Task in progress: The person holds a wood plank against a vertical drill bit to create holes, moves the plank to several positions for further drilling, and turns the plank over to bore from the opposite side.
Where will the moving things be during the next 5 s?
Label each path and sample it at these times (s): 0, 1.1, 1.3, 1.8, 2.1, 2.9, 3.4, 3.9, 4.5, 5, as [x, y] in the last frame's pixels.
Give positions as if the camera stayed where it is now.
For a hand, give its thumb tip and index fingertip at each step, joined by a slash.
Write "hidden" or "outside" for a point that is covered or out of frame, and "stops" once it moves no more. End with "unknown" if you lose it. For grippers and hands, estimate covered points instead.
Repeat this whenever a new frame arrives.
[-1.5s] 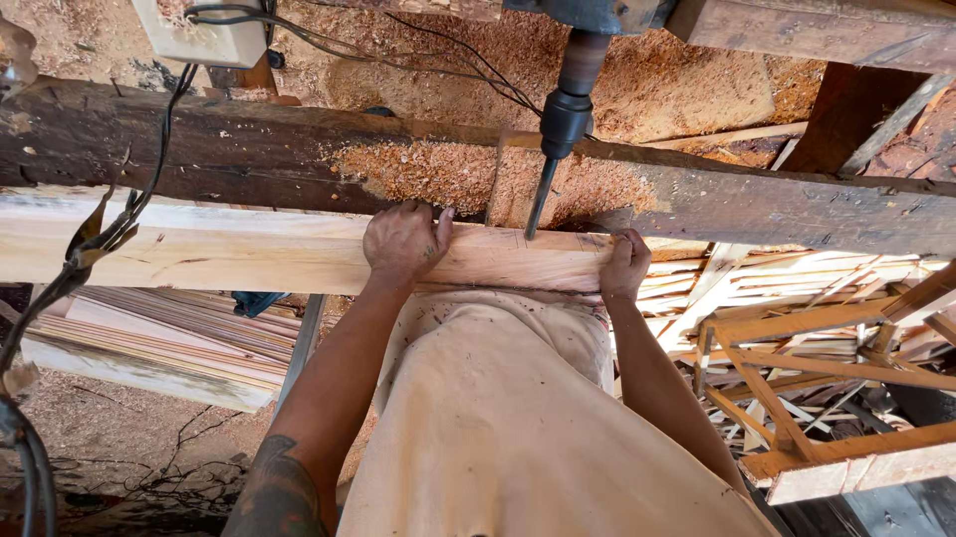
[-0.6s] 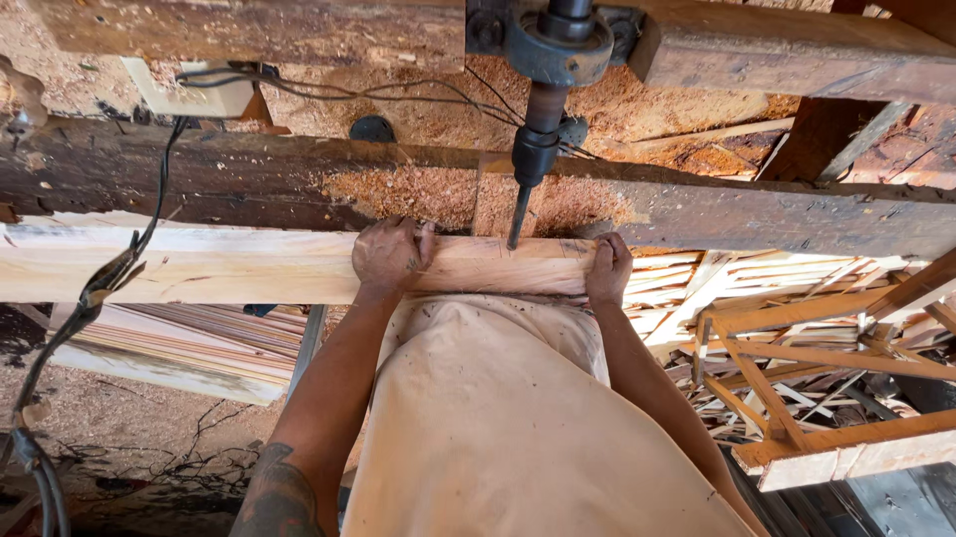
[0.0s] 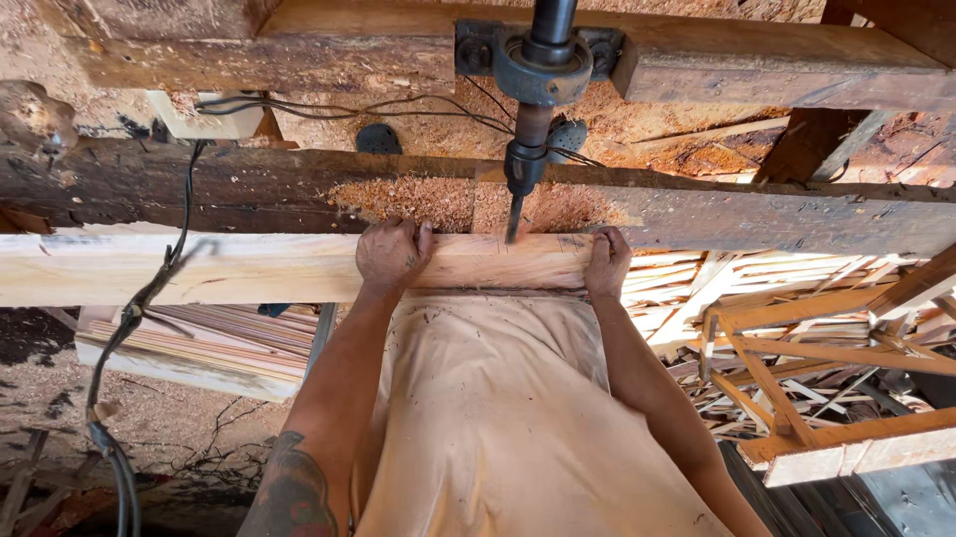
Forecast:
long pale wood plank: [305, 268] [309, 257] [303, 253] [318, 249] [325, 265] [313, 263] [311, 258] [311, 261] [305, 263] [297, 259]
left hand: [426, 224]/[411, 238] [422, 209]/[409, 223] [420, 208]/[405, 223] [425, 198]/[410, 212] [426, 215]/[415, 230] [393, 217]/[380, 227] [396, 213]/[381, 226] [396, 216]/[380, 231] [388, 219]/[375, 232] [385, 217]/[373, 232]
right hand: [603, 237]/[594, 238] [604, 222]/[594, 224] [603, 222]/[594, 224] [606, 207]/[596, 208] [602, 231]/[591, 231] [565, 234]/[557, 242] [562, 236]/[555, 246] stops

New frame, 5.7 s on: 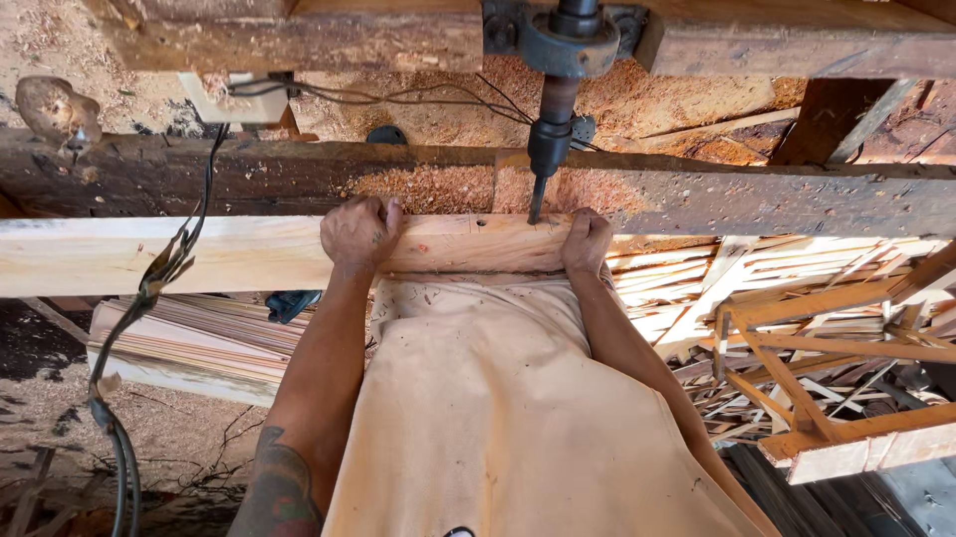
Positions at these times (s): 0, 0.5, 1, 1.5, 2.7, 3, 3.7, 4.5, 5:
long pale wood plank: [296, 254] [309, 260] [287, 247] [275, 251] [311, 250] [326, 250] stops
left hand: [393, 200]/[379, 217] [400, 213]/[387, 221] [384, 197]/[371, 207] [383, 197]/[369, 212] [424, 250]/[375, 229] [439, 251]/[389, 232] [432, 247]/[383, 227] [452, 211]/[431, 219] [446, 206]/[426, 214]
right hand: [583, 212]/[574, 219] [579, 231]/[570, 243] [577, 210]/[570, 222] [573, 210]/[565, 214] [593, 216]/[585, 228] [607, 216]/[598, 228] [606, 215]/[600, 229] [606, 229]/[601, 240] [611, 227]/[606, 223]

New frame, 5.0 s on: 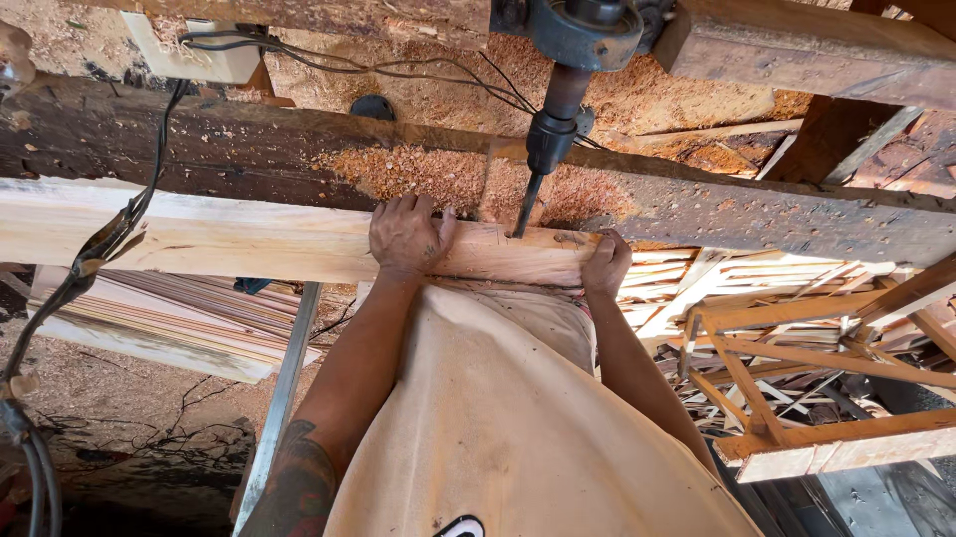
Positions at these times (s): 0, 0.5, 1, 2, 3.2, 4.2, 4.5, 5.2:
left hand: [450, 208]/[427, 213] [445, 201]/[425, 205] [442, 192]/[421, 190] [448, 194]/[426, 202] [438, 203]/[419, 211] [434, 204]/[417, 210] [433, 201]/[416, 208] [430, 194]/[412, 201]
right hand: [611, 240]/[605, 235] [608, 236]/[598, 242] [611, 224]/[601, 224] [600, 223]/[592, 233] [589, 233]/[586, 248] [593, 237]/[584, 243] [594, 237]/[586, 246] [601, 228]/[593, 223]

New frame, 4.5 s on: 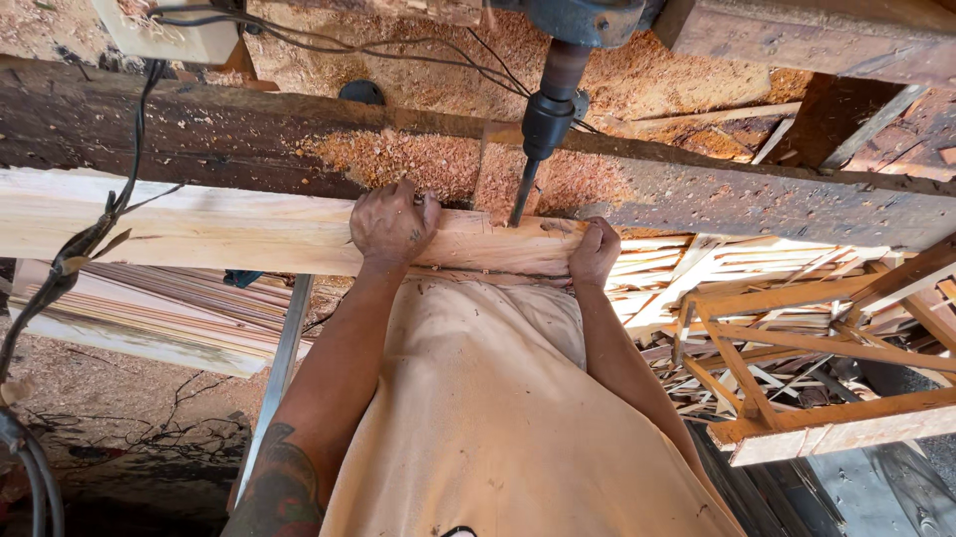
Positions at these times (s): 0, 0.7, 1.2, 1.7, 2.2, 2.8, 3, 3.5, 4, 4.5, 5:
long pale wood plank: [299, 234] [289, 229] [278, 225] [274, 224] [291, 226] [294, 233] [295, 229] [293, 230] [291, 225] stops
left hand: [427, 194]/[410, 201] [423, 186]/[406, 194] [421, 178]/[403, 186] [421, 173]/[402, 178] [421, 174]/[398, 179] [422, 187]/[399, 194] [422, 185]/[399, 193] [415, 187]/[395, 195] stops
right hand: [596, 228]/[587, 236] [602, 218]/[594, 213] [601, 211]/[591, 210] [598, 199]/[589, 207] [593, 202]/[582, 201] [581, 219]/[572, 225] [581, 219]/[573, 227] [577, 221]/[567, 226] stops

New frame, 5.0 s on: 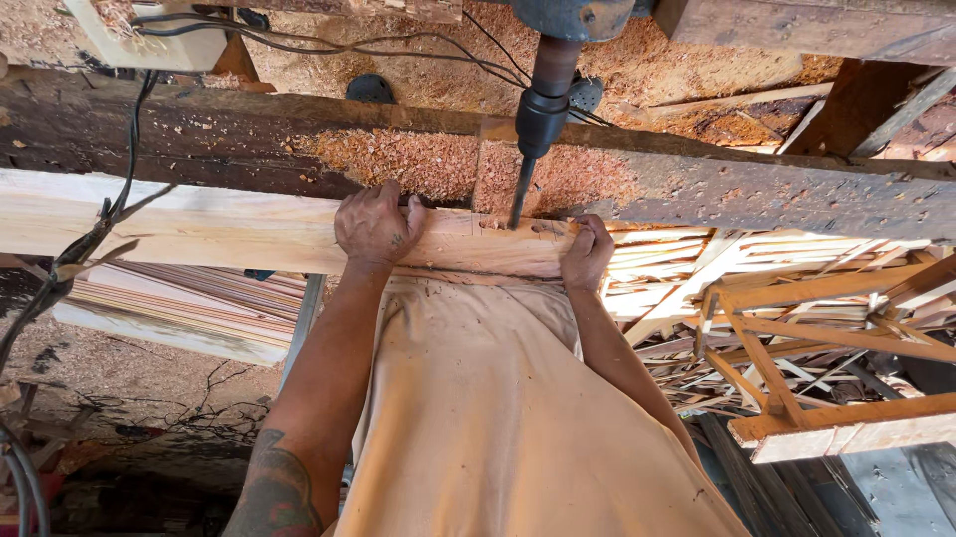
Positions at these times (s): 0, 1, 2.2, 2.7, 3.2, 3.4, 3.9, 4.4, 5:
long pale wood plank: [291, 234] [277, 232] [268, 220] [281, 229] [292, 231] [293, 231] [295, 229] [292, 228] [287, 223]
left hand: [412, 198]/[395, 204] [403, 189]/[386, 198] [402, 175]/[387, 178] [410, 177]/[388, 178] [414, 187]/[395, 194] [411, 186]/[391, 190] [414, 183]/[395, 188] [410, 184]/[392, 191] [407, 188]/[389, 194]
right hand: [588, 230]/[576, 223] [593, 216]/[582, 210] [599, 201]/[586, 196] [599, 196]/[588, 198] [586, 213]/[576, 217] [583, 213]/[573, 216] [582, 214]/[574, 222] [581, 213]/[571, 212] [577, 222]/[566, 221]

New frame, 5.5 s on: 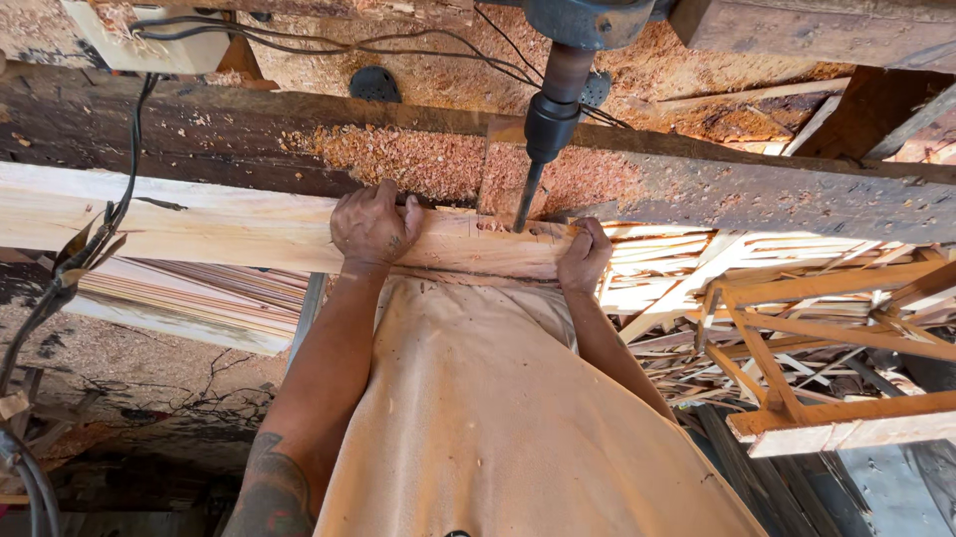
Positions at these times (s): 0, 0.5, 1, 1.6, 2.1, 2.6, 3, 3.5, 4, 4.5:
long pale wood plank: [290, 233] [289, 236] [281, 230] [271, 228] [261, 221] [263, 217] [282, 231] [278, 232] [284, 226] [280, 221]
left hand: [410, 197]/[391, 205] [407, 198]/[389, 207] [401, 190]/[384, 195] [395, 184]/[378, 191] [395, 174]/[378, 182] [397, 161]/[379, 164] [404, 183]/[384, 183] [395, 182]/[374, 183] [397, 179]/[378, 186] [397, 176]/[381, 178]
right hand: [585, 232]/[574, 228] [588, 229]/[577, 223] [590, 222]/[579, 216] [590, 216]/[577, 211] [595, 204]/[583, 199] [594, 183]/[583, 179] [578, 209]/[567, 201] [568, 211]/[555, 210] stops

